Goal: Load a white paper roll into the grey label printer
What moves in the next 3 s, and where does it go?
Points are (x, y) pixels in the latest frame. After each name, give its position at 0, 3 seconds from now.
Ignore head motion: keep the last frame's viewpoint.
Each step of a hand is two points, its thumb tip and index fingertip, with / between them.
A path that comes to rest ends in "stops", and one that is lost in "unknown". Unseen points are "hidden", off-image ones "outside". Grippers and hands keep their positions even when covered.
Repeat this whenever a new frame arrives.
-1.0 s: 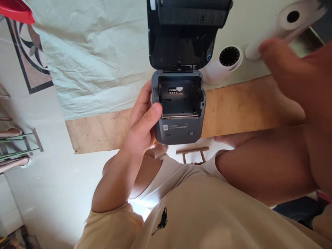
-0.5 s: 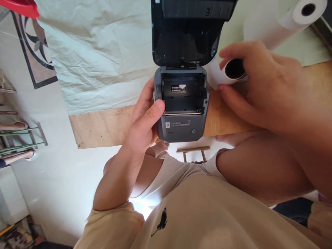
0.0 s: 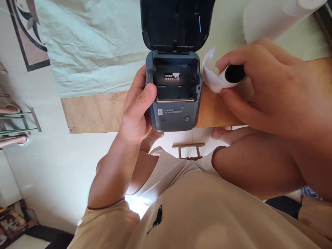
grey label printer: (174, 82) (178, 89)
thin white paper roll with black core: (227, 77) (171, 108)
left hand: (149, 74)/(168, 63) (167, 117)/(159, 66)

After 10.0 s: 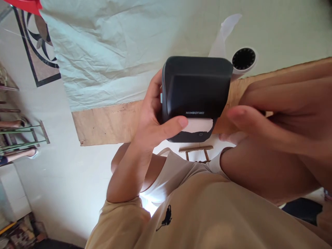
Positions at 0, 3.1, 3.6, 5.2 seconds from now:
grey label printer: (195, 98) (196, 87) (193, 88) (192, 93)
thin white paper roll with black core: (240, 64) (240, 64) (242, 66) (207, 72)
thick white paper roll: (198, 125) (311, 25) stops
left hand: (175, 124)/(175, 75) (159, 94)/(184, 78) (161, 90)/(186, 75) (177, 119)/(169, 65)
right hand: (236, 111)/(241, 119) (279, 66)/outside (237, 81)/(223, 58) (207, 82)/(203, 58)

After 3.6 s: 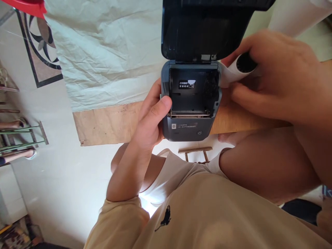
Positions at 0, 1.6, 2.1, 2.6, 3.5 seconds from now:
grey label printer: (191, 90) (190, 94) (185, 95) (193, 99) (192, 96)
thin white paper roll with black core: (238, 69) (204, 74) (188, 104) (192, 122) (192, 122)
left hand: (161, 91)/(184, 77) (176, 118)/(169, 68) (180, 136)/(163, 69) (183, 130)/(175, 75) (154, 90)/(181, 74)
right hand: (233, 83)/(220, 61) (204, 84)/(201, 61) (204, 123)/(201, 106) (236, 85)/(232, 35) (209, 105)/(200, 56)

